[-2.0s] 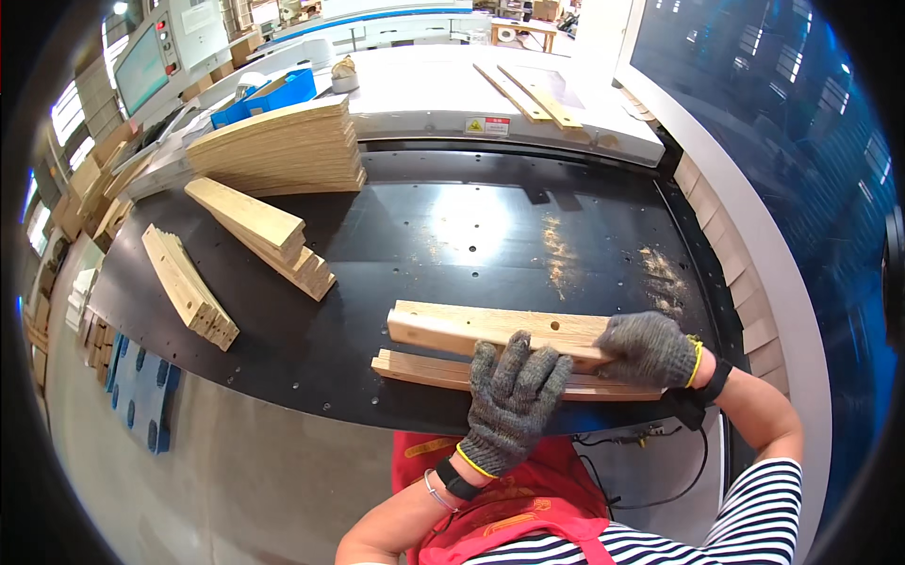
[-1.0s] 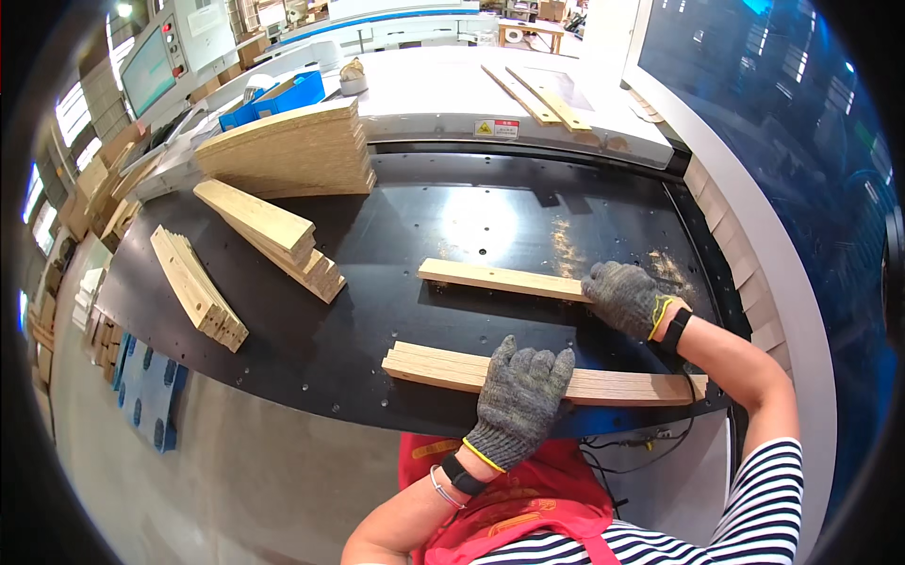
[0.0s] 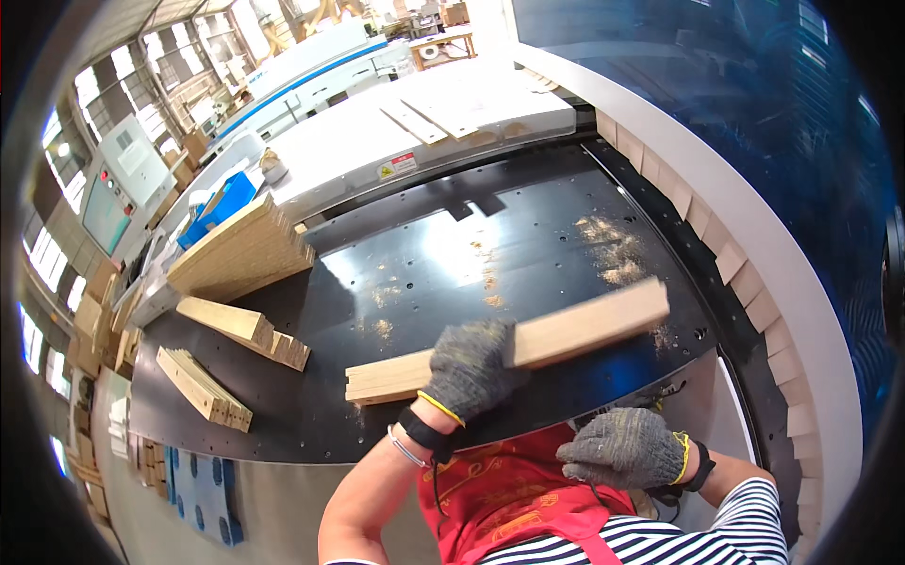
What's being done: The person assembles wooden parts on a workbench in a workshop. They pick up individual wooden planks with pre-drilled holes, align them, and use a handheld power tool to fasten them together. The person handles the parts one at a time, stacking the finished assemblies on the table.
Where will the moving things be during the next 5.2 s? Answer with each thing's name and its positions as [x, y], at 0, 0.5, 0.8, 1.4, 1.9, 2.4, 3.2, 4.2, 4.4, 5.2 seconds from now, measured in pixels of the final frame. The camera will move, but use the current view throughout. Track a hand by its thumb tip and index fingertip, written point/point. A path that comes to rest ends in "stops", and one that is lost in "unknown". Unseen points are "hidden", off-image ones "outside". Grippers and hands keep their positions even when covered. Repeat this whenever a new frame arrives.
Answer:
bundle of drilled wooden planks: [502, 349] [386, 215] [367, 240] [334, 281] [276, 295] [257, 309] [234, 347] [307, 406] [308, 405] [310, 399]
air blow gun with yellow handle: [658, 397] [658, 397] [658, 397] [658, 397] [658, 397] [658, 397] [664, 395] [440, 492] [487, 482] [613, 508]
left hand: [524, 372]/[509, 322] [430, 225]/[395, 210] [406, 244]/[374, 231] [338, 295]/[297, 274] [267, 366]/[239, 306] [244, 284]/[253, 270] [214, 378]/[207, 335] [326, 429]/[292, 422] [328, 427]/[294, 418] [323, 423]/[287, 407]
right hand: [572, 474]/[569, 453] [616, 446]/[615, 433] [609, 446]/[607, 439] [612, 445]/[613, 439] [637, 465]/[640, 461] [632, 450]/[638, 438] [653, 402]/[650, 399] [506, 469]/[516, 447] [556, 458]/[570, 442] [639, 481]/[638, 467]

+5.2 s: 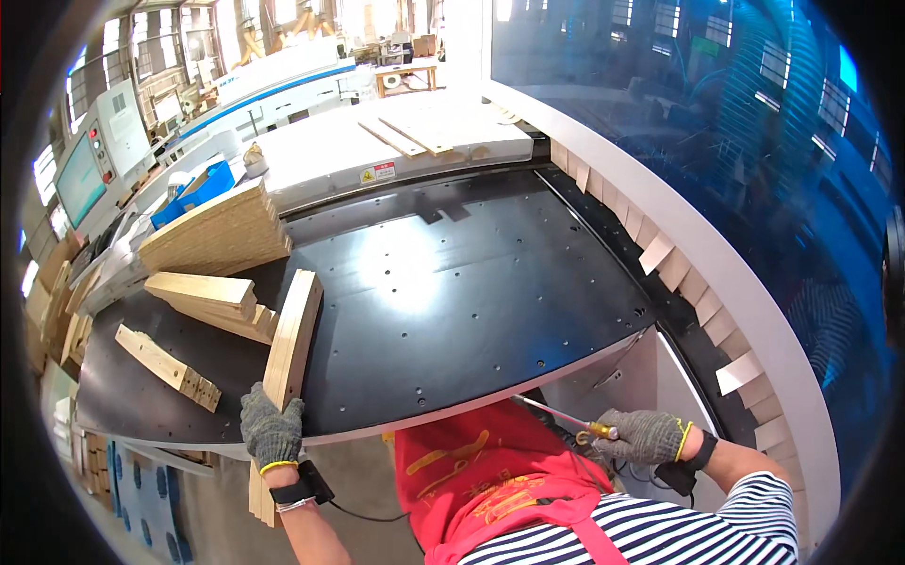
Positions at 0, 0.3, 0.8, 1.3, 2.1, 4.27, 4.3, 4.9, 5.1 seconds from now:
bundle of drilled wooden planks: [283, 379] [285, 381] [287, 384] [285, 387] [301, 383] [178, 403] [180, 392] [175, 384] [173, 393]
air blow gun with yellow handle: [597, 429] [600, 416] [646, 370] [630, 383] [601, 381] hidden hidden hidden hidden
left hand: [294, 404]/[258, 386] [299, 407]/[260, 386] [296, 419]/[258, 388] [290, 420]/[257, 389] [315, 422]/[284, 386] [179, 406]/[170, 405] [182, 406]/[173, 403] [230, 450]/[188, 432] [225, 458]/[185, 445]
right hand: [607, 434]/[602, 426] [610, 438]/[602, 424] [636, 386]/[641, 387] [615, 397]/[618, 389] [602, 399]/[605, 387] [302, 436]/[287, 417] [315, 415]/[302, 398] [458, 194]/[474, 186] [436, 204]/[446, 195]

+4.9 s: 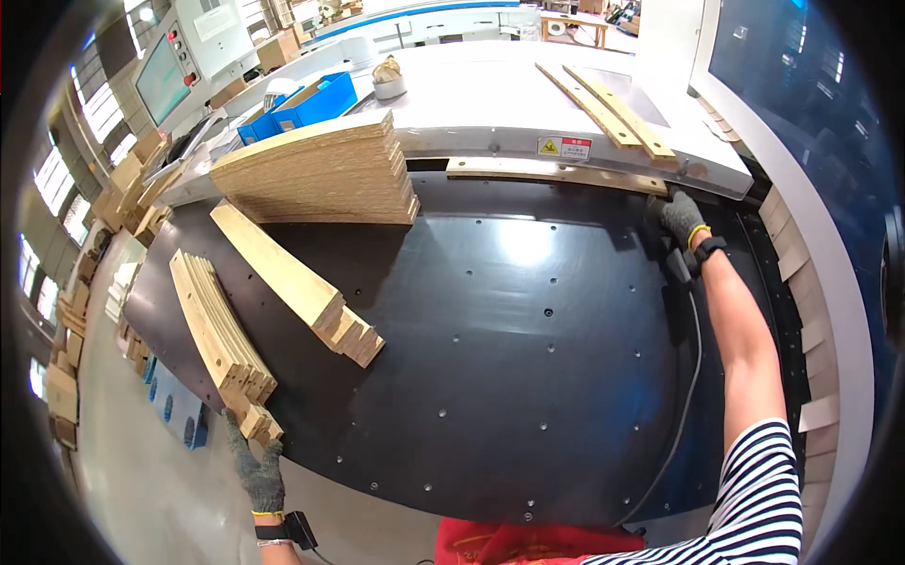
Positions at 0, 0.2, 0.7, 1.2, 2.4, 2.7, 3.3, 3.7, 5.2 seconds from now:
drilled wooden plank: [559, 172] [559, 172] [542, 176] [553, 236] [546, 352] [563, 352] [574, 358] stops
plain wooden plank: [274, 260] [274, 260] [274, 260] [274, 260] [291, 271] [564, 266] [654, 227] [646, 184] [733, 210]
left hand: [273, 445]/[226, 417] [264, 454]/[219, 434] [448, 466]/[435, 435] [523, 308]/[526, 289] [545, 316]/[549, 302] [546, 322]/[549, 298] [535, 341]/[538, 318] [538, 353]/[542, 326] [550, 346]/[553, 322]
right hand: [640, 205]/[656, 199] [615, 213]/[627, 203] [616, 211]/[633, 196] [635, 299]/[643, 267] [416, 281]/[423, 232] [677, 313]/[674, 266] [626, 266]/[646, 253] [599, 193]/[611, 188] [637, 233]/[665, 231]

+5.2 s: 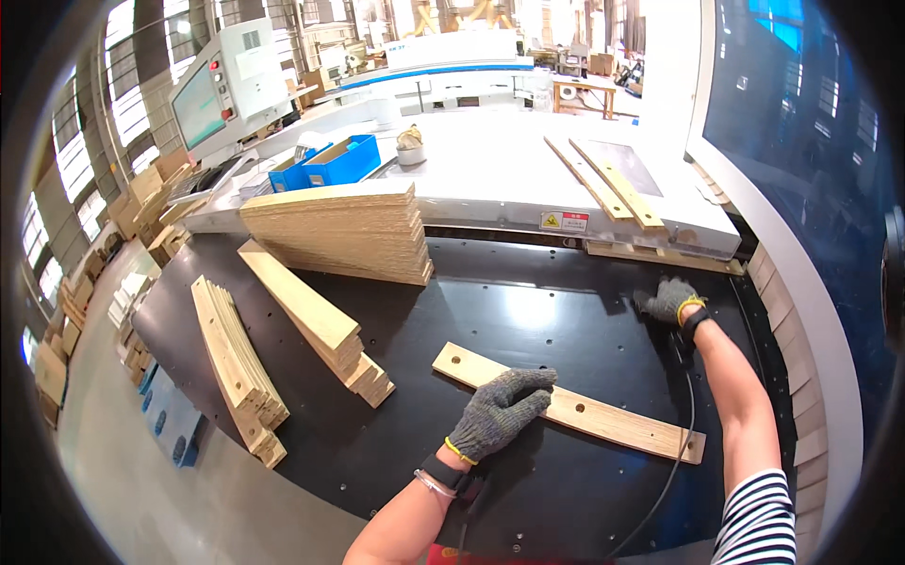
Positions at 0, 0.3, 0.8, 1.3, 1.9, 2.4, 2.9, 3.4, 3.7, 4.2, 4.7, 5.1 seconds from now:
left hand: [547, 398]/[551, 377] [543, 390]/[546, 369] [505, 399]/[514, 380] [507, 389]/[518, 375] [525, 400]/[532, 383] [518, 393]/[526, 376] [512, 392]/[523, 376] [522, 397]/[529, 379] [525, 401]/[531, 382] stops
right hand: [637, 297]/[664, 294] [600, 393]/[622, 371] [493, 541]/[480, 518] [522, 473]/[499, 490] [517, 482]/[497, 488] [515, 478]/[493, 482] [511, 482]/[490, 486] [517, 485]/[495, 489] [520, 483]/[499, 486] [520, 481]/[498, 483] [516, 483]/[493, 482] [516, 489]/[492, 488]

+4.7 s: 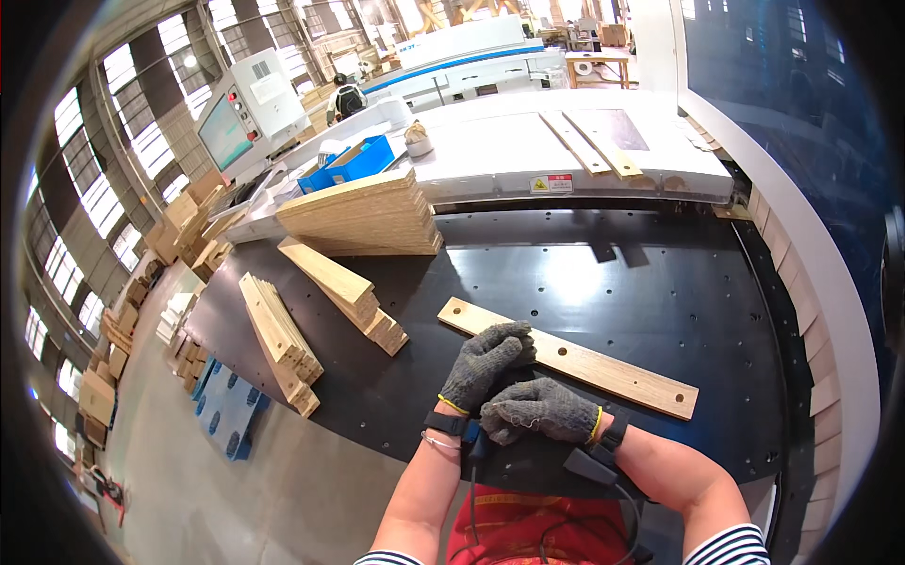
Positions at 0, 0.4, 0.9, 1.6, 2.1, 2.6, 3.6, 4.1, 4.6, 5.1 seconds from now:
left hand: [516, 342]/[524, 328] [515, 343]/[522, 329] [516, 344]/[523, 330] [523, 345]/[530, 329] [524, 346]/[531, 330] [525, 347]/[531, 332] [534, 353]/[540, 336] [536, 353]/[542, 337] unknown

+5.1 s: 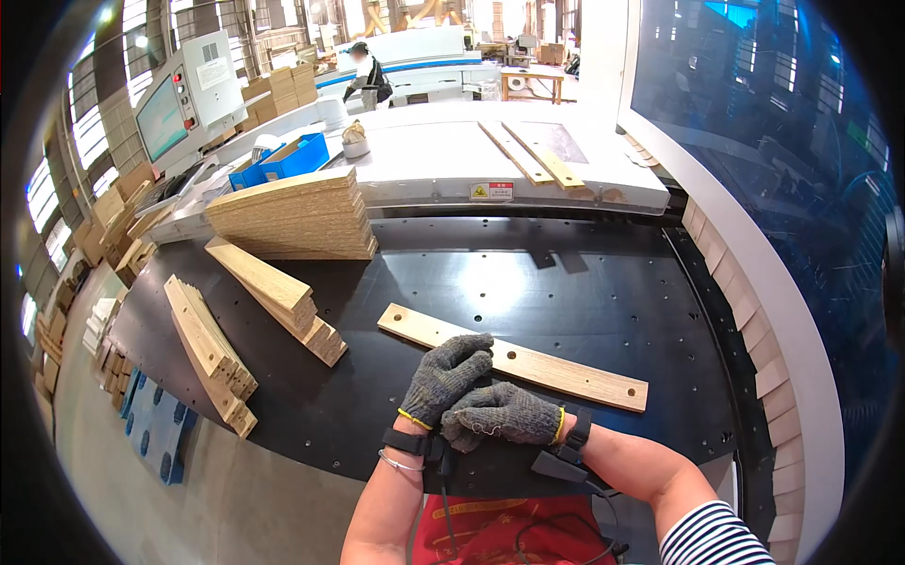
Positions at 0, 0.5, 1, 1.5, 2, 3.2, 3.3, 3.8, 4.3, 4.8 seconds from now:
left hand: [487, 358]/[490, 344] [491, 363]/[497, 353] [491, 370]/[510, 353] [499, 386]/[522, 369] [504, 385]/[523, 366] [482, 369]/[501, 352] [482, 368]/[501, 352] [487, 364]/[503, 350] [489, 352]/[504, 337] [463, 324]/[473, 330]
right hand: [464, 417]/[450, 424] [464, 418]/[450, 425] [462, 417]/[449, 422] [464, 423]/[451, 418] [466, 425]/[455, 421] [451, 417]/[440, 426] [451, 417]/[441, 426] [454, 415]/[447, 425] [463, 405]/[455, 415] [481, 400]/[475, 401]

